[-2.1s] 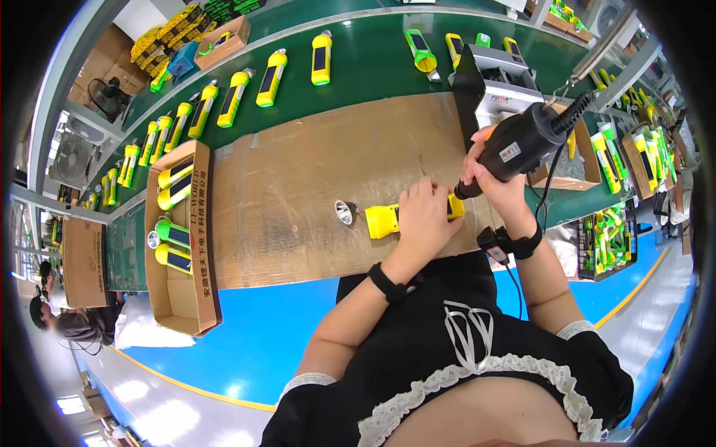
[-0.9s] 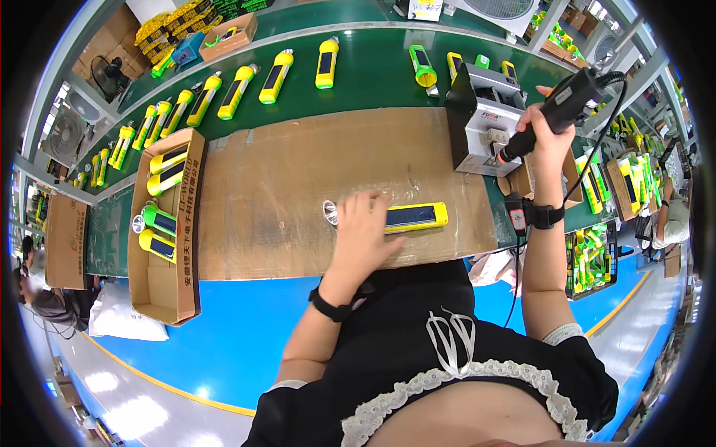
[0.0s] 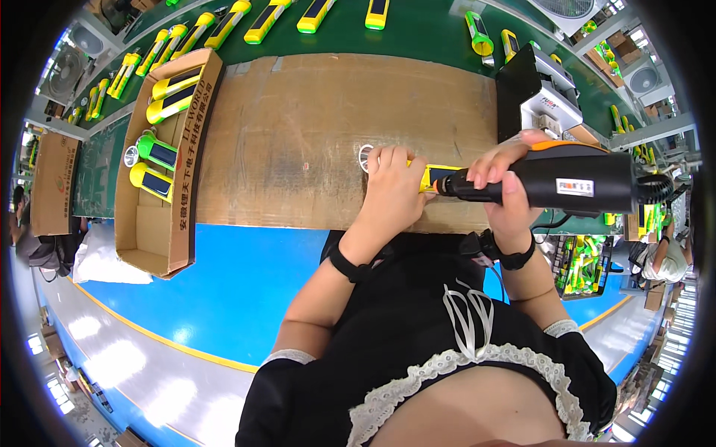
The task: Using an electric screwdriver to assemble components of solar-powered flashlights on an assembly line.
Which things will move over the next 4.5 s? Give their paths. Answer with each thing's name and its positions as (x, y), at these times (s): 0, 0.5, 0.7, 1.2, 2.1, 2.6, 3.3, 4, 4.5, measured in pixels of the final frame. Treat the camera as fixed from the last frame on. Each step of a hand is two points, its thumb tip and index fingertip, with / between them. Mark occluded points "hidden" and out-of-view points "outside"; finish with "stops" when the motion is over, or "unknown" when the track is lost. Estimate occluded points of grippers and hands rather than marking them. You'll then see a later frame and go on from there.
black electric screwdriver: (543, 182) (537, 175) (527, 177) (518, 148) (613, 119) (599, 174) (572, 141) (583, 165) (634, 138)
yellow solar flashlight: (428, 179) (426, 177) (424, 178) (430, 180) (502, 181) (504, 182) (495, 179) (507, 177) (451, 31)
left hand: (429, 193)/(427, 164) (430, 192)/(426, 163) (428, 190)/(427, 162) (431, 187)/(428, 160) (457, 199)/(464, 166) (472, 202)/(473, 170) (470, 199)/(474, 167) (457, 192)/(463, 164) (434, 78)/(414, 60)
right hand: (499, 173)/(519, 129) (496, 170)/(513, 121) (476, 173)/(495, 131) (457, 162)/(472, 117) (592, 106)/(603, 90) (571, 171)/(582, 128) (529, 141)/(544, 114) (551, 157)/(564, 112) (620, 136)/(615, 111)

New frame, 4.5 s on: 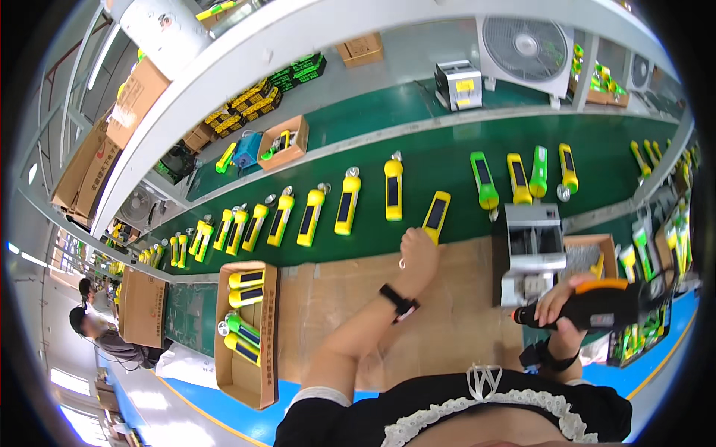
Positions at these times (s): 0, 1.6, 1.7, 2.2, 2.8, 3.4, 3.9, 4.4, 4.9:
black electric screwdriver: (587, 306) (580, 270) (581, 267) (567, 361) (543, 382) (534, 384) (533, 356) (582, 278) (557, 346)
yellow solar flashlight: (434, 219) (451, 215) stops
yellow solar flashlight: (394, 189) (412, 332) (425, 347) (454, 349) stops
left hand: (442, 245)/(421, 235) (416, 362)/(419, 336) (425, 383)/(437, 357) (481, 359)/(472, 342) (482, 352)/(470, 338) (480, 352)/(471, 337) (484, 351)/(472, 338) (489, 352)/(485, 337) (490, 351)/(488, 335)
right hand: (559, 323)/(573, 276) (552, 269)/(566, 260) (554, 266)/(568, 252) (540, 360)/(561, 328) (521, 375)/(546, 349) (513, 377)/(535, 354) (504, 353)/(519, 334) (559, 275)/(576, 249) (530, 342)/(549, 312)

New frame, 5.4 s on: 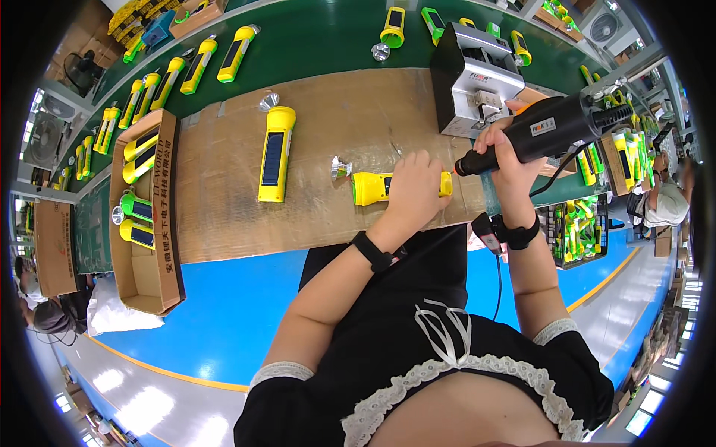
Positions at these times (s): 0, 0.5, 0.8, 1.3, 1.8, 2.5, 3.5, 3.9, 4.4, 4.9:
black electric screwdriver: (531, 135) (513, 130) (551, 138) (546, 68) (523, 182) (484, 165) (545, 78) (510, 129) (473, 121) (470, 103)
yellow solar flashlight: (401, 187) (401, 186) (400, 184) (398, 184) (410, 183) (412, 185) (420, 186) (421, 184) (421, 188) (413, 181)
left hand: (446, 195)/(441, 173) (446, 196)/(440, 172) (444, 193)/(441, 169) (389, 205)/(381, 172) (415, 200)/(406, 172) (415, 200)/(409, 172) (398, 205)/(403, 172) (414, 204)/(407, 169) (414, 203)/(405, 171) (402, 199)/(394, 169)
right hand: (494, 133)/(506, 102) (472, 138)/(482, 112) (528, 127)/(541, 99) (518, 64)/(530, 47) (473, 178)/(494, 131) (431, 176)/(445, 138) (521, 72)/(528, 53) (466, 130)/(480, 89) (428, 141)/(431, 107) (419, 129)/(423, 82)

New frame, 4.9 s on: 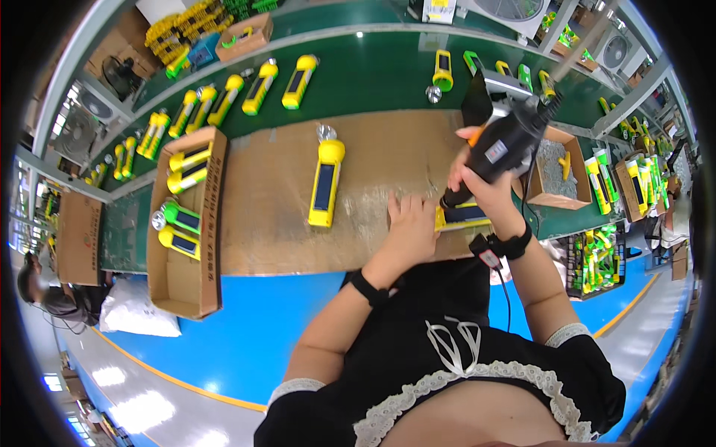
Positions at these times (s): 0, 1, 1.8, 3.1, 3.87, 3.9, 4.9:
black electric screwdriver: (499, 149) (573, 168) (561, 127) (566, 205) (554, 204) stops
yellow solar flashlight: (447, 216) (437, 69) stops
yellow solar flashlight: (326, 183) (335, 190) (439, 227) (433, 219) (433, 215) (433, 215) (437, 226)
left hand: (437, 232)/(431, 205) (345, 202)/(338, 184) (436, 239)/(430, 216) (434, 227)/(421, 207) (433, 222)/(419, 205) (433, 223)/(419, 206) (433, 238)/(430, 215)
right hand: (458, 171)/(461, 130) (544, 172)/(561, 142) (534, 132)/(541, 114) (534, 204)/(555, 169) (528, 207)/(544, 171) (527, 207)/(544, 172) (524, 206)/(536, 166)

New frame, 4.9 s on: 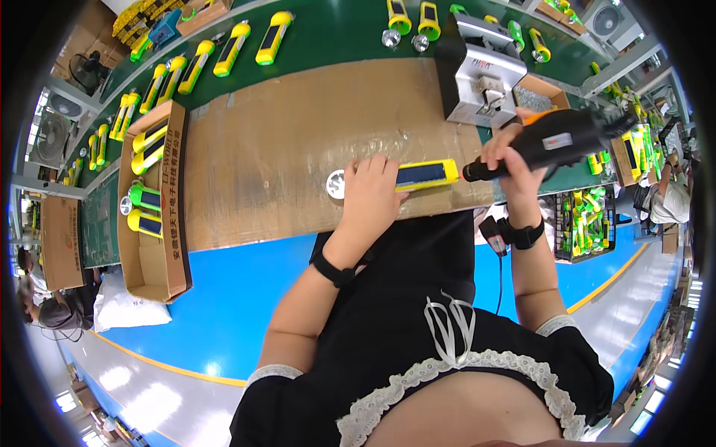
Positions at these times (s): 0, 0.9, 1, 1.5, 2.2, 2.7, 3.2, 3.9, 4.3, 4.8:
black electric screwdriver: (537, 144) (555, 65) (548, 55) (553, 127) (513, 113) (507, 104) (558, 99) (544, 84) (561, 85) (543, 65)
right hand: (506, 150)/(518, 106) (524, 56)/(541, 38) (519, 49)/(534, 28) (509, 124)/(527, 89) (471, 124)/(485, 94) (468, 117)/(479, 88) (521, 93)/(541, 62) (516, 80)/(527, 50) (539, 67)/(561, 53) (520, 54)/(540, 36)

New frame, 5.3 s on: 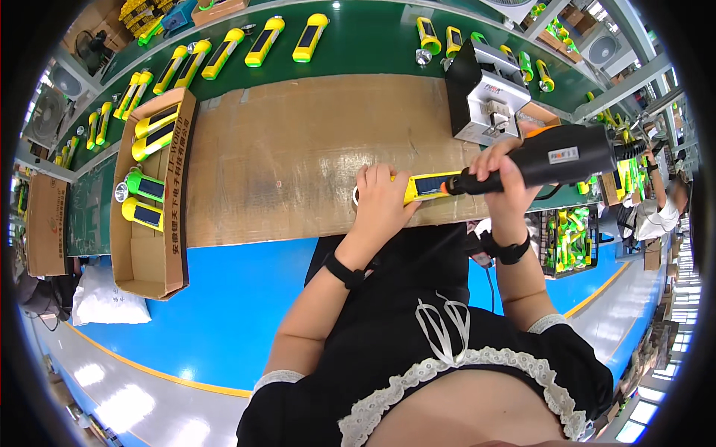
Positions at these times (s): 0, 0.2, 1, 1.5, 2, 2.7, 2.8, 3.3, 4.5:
black electric screwdriver: (537, 161) (515, 170) (495, 160) (574, 158) (545, 99) (510, 135) (501, 134) (500, 127) (472, 127)
right hand: (500, 158)/(521, 121) (465, 171)/(488, 128) (444, 164)/(464, 133) (537, 146)/(558, 116) (520, 92)/(535, 84) (457, 146)/(477, 106) (448, 146)/(467, 106) (451, 144)/(465, 106) (426, 146)/(441, 112)

